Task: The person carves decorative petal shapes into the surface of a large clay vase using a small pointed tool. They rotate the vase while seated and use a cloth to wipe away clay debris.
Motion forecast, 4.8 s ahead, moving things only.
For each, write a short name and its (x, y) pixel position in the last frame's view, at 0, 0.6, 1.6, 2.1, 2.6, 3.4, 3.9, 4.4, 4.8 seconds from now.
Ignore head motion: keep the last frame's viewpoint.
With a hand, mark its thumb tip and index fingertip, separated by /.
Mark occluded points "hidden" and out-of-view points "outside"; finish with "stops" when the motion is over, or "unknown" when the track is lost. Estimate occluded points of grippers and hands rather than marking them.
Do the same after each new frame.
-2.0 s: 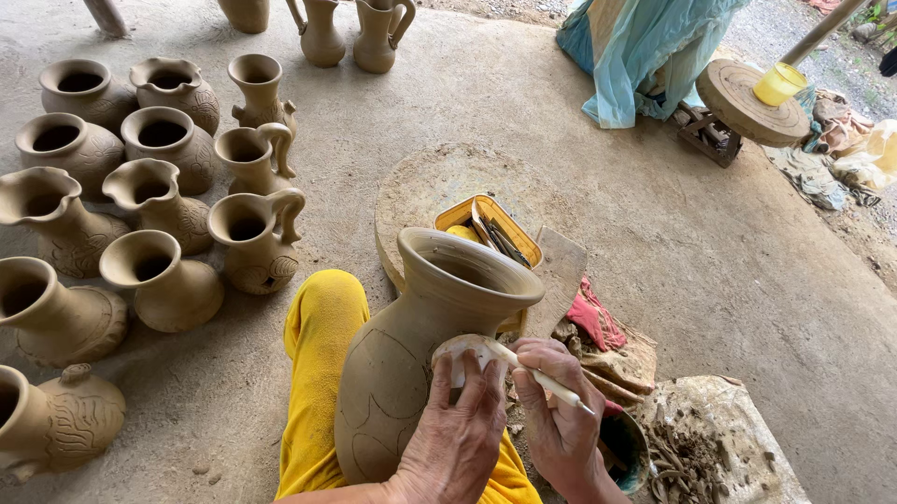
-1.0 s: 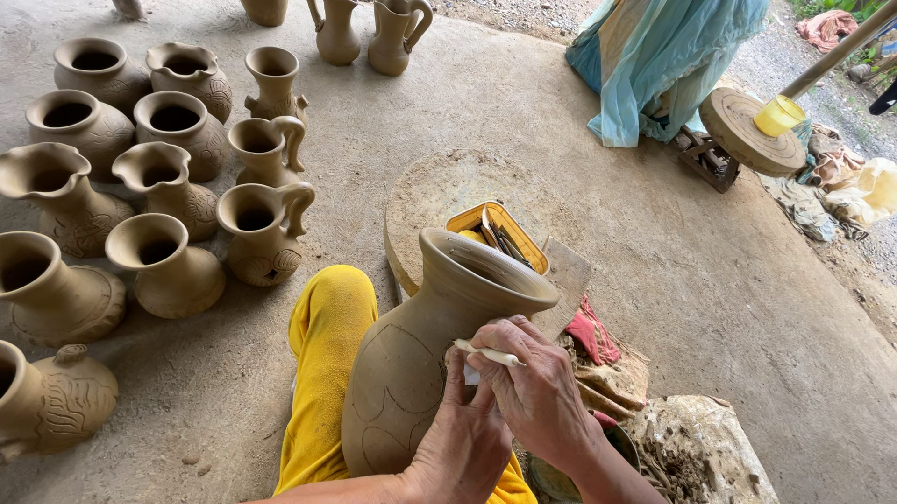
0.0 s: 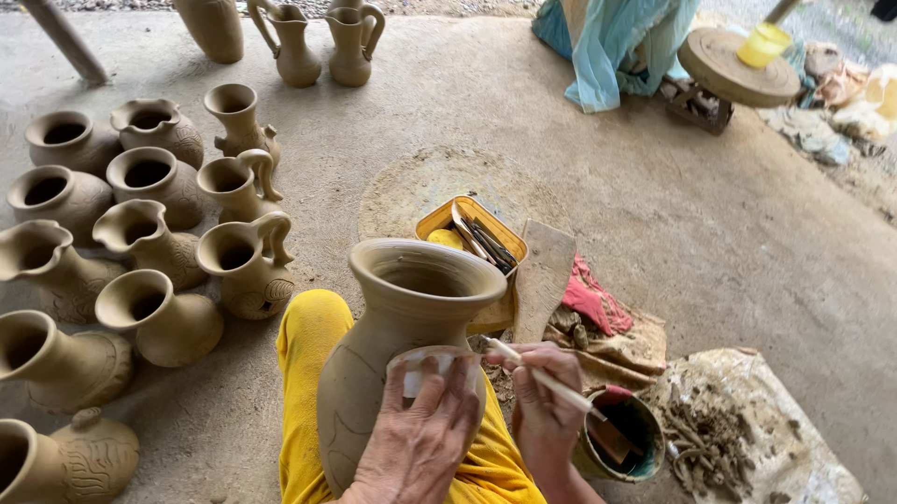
large clay vase with petal outlines: (402, 361) (421, 348) (421, 345) (418, 342) (410, 341) (407, 339) (433, 342) (443, 362) (437, 358)
white heart-shaped stencil: (429, 374) (446, 374) (446, 376) (443, 372) (433, 369) (426, 363) (463, 377) (559, 431) (539, 278)
white pointed stylus: (544, 378) (535, 376) (527, 375) (528, 373) (533, 373) (530, 370) (544, 402) (612, 430) (576, 294)
left hand: (457, 429)/(470, 377) (466, 425)/(477, 369) (462, 425)/(477, 377) (460, 427)/(477, 376) (453, 427)/(472, 379) (448, 421)/(468, 377) (463, 453)/(479, 415) outside outside
right hand: (518, 368)/(522, 358) (517, 380)/(516, 364) (504, 377)/(504, 362) (507, 376)/(507, 361) (509, 372)/(512, 362) (510, 370)/(513, 359) (530, 401)/(522, 381) (571, 421)/(592, 402) (551, 288)/(567, 273)

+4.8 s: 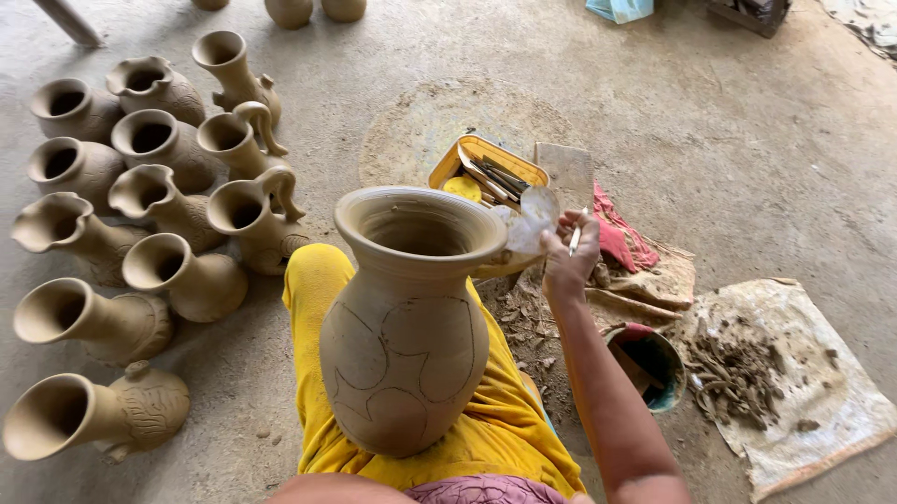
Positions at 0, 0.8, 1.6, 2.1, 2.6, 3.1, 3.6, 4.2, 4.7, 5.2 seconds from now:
large clay vase with petal outlines: (406, 322) (406, 322) (399, 332) (388, 353) (395, 351) (388, 348) (381, 343) (381, 338) (380, 353) (389, 342)
white heart-shaped stencil: (530, 224) (515, 202) stops
white pointed stylus: (576, 235) (574, 271) (502, 314) (462, 274) (510, 289) (489, 231) (478, 202) hidden hidden hidden
long carving tool with dark wrapped tip: hidden hidden hidden hidden hidden hidden hidden (537, 148) (516, 136) (501, 316)
left hand: outside outside/(536, 464) (299, 370)/(328, 312) (314, 435)/(327, 381) (349, 400)/(334, 346) (328, 396)/(316, 351) (327, 391)/(316, 355) (328, 393)/(316, 356) (317, 414)/(310, 371) (322, 424)/(332, 443)
right hand: (547, 232)/(565, 214) (572, 259)/(562, 234) (494, 295)/(466, 280) (448, 271)/(424, 268) (507, 282)/(498, 254) (510, 159)/(517, 169) (496, 198)/(494, 186) (523, 162)/(524, 175) (518, 140)/(519, 140) (501, 326)/(501, 311)

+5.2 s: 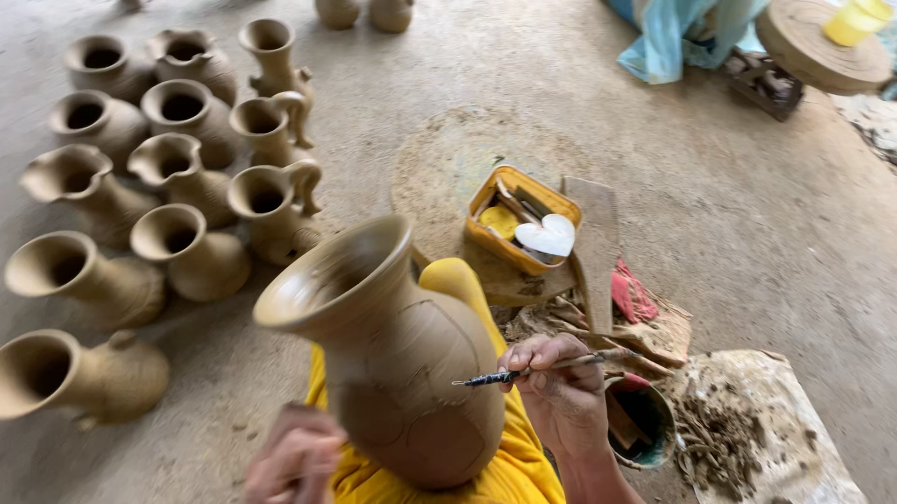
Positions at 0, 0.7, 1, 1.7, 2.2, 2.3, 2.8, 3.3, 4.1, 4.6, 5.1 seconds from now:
large clay vase with petal outlines: (399, 357) (399, 357) (399, 357) (397, 334) (420, 320) (417, 323) (406, 343) stops
long carving tool with dark wrapped tip: (540, 368) (502, 445) (578, 426) (531, 377) (533, 380) (531, 376) (532, 397) (541, 476) (497, 468) (474, 472) (473, 473)
left hand: (322, 442)/(329, 465) (422, 452)/(413, 450) (317, 434)/(324, 443) (279, 395)/(305, 328) (254, 347)/(330, 292) (272, 349)/(343, 301) (330, 368)/(338, 310) (391, 395)/(344, 302) (402, 380)/(325, 294) (404, 378)/(325, 295) (404, 352)/(342, 284)
right hand: (538, 378)/(540, 363) (489, 465)/(485, 449) (529, 415)/(515, 392) (504, 330)/(473, 308) (513, 327)/(485, 313) (511, 329)/(486, 315) (505, 352)/(488, 328) (492, 440)/(493, 429) (462, 420)/(467, 420) (453, 424)/(455, 426) (449, 416)/(453, 420)

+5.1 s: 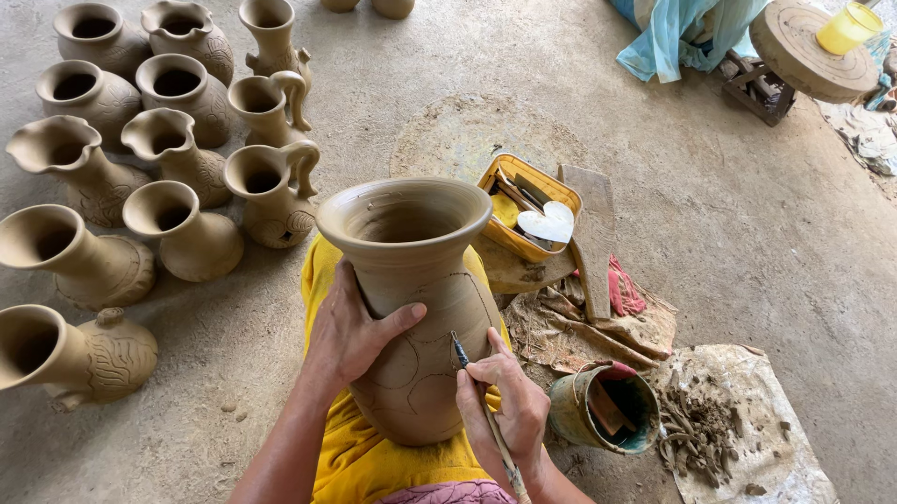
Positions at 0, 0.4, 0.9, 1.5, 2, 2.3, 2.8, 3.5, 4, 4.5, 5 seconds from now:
long carving tool with dark wrapped tip: (489, 420) (489, 426) (490, 429) (490, 434) (501, 436) (516, 432) (528, 420) (564, 334) (534, 327) (516, 325) (518, 335)
left hand: (426, 311)/(365, 250) (427, 308)/(369, 243) (426, 305)/(372, 247) (423, 299)/(370, 242) (420, 297)/(367, 245) (419, 295)/(366, 246) (414, 294)/(366, 246) (407, 308)/(363, 240) (374, 310)/(349, 255) (375, 311)/(351, 253) (380, 306)/(354, 245)
right hand: (466, 370)/(473, 372) (467, 376)/(471, 378) (469, 380)/(471, 382) (469, 389)/(472, 394) (473, 395)/(479, 401) (478, 393)/(488, 398) (486, 393)/(496, 395) (549, 317)/(541, 310) (488, 299)/(493, 303) (475, 303)/(482, 302) (476, 312)/(483, 315)

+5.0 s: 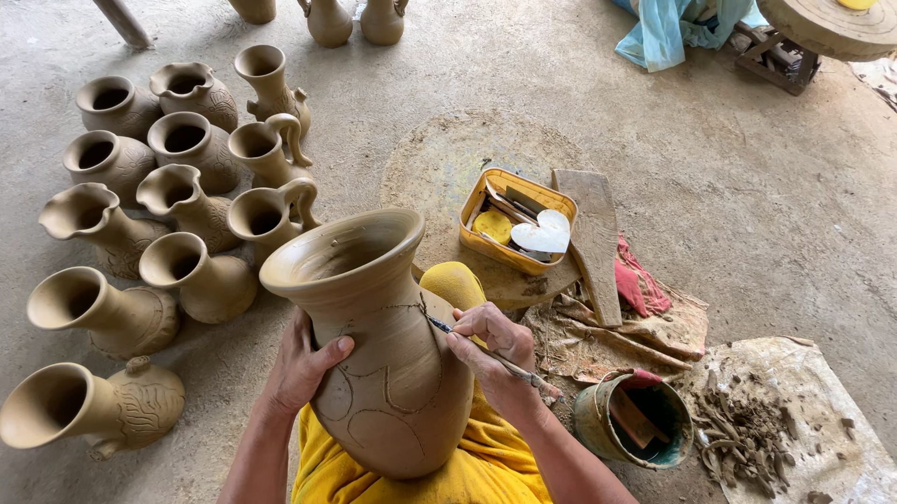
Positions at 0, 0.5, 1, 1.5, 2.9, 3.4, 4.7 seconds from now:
long carving tool with dark wrapped tip: (493, 357) (502, 382) (507, 406) (510, 426) (492, 448) (501, 434) (555, 350)
right hand: (448, 337)/(455, 339) (455, 356)/(466, 359) (457, 373)/(466, 378) (467, 387)/(476, 393) (445, 431)/(452, 427) (458, 423)/(460, 419) (502, 339)/(504, 344)

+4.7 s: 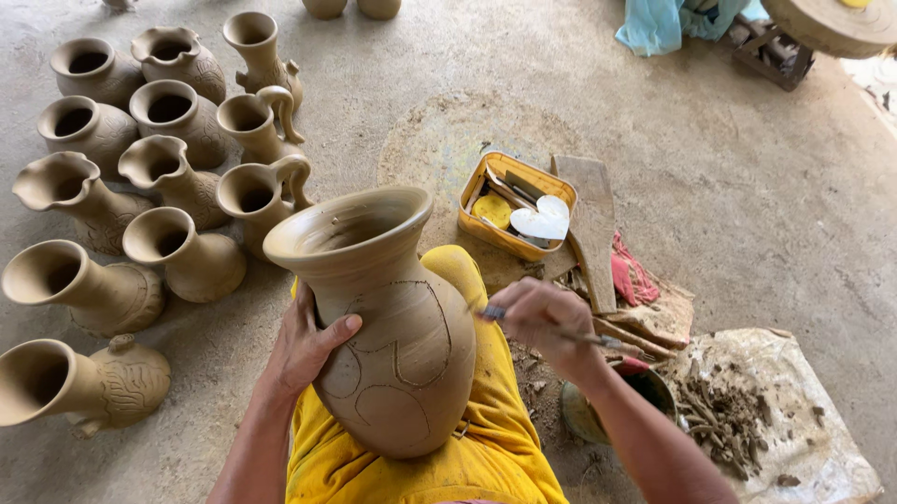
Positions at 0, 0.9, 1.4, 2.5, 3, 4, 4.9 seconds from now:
large clay vase with petal outlines: (384, 325) (404, 336) (405, 335) (404, 332) stops
long carving tool with dark wrapped tip: (561, 333) (517, 327) (542, 379) (505, 353) (492, 322) (498, 307) (506, 307)
left hand: (357, 318)/(333, 258) (353, 316)/(366, 264) (374, 321)/(369, 259) (384, 317)/(368, 258) (378, 291)/(368, 245) (387, 293)/(361, 248) (387, 292)/(363, 244)
right hand: (507, 320)/(509, 325) (520, 315)/(500, 300) (504, 353)/(509, 340) (450, 332)/(465, 326) (441, 309)/(452, 299) (456, 306)/(462, 297) (475, 308)/(481, 296)

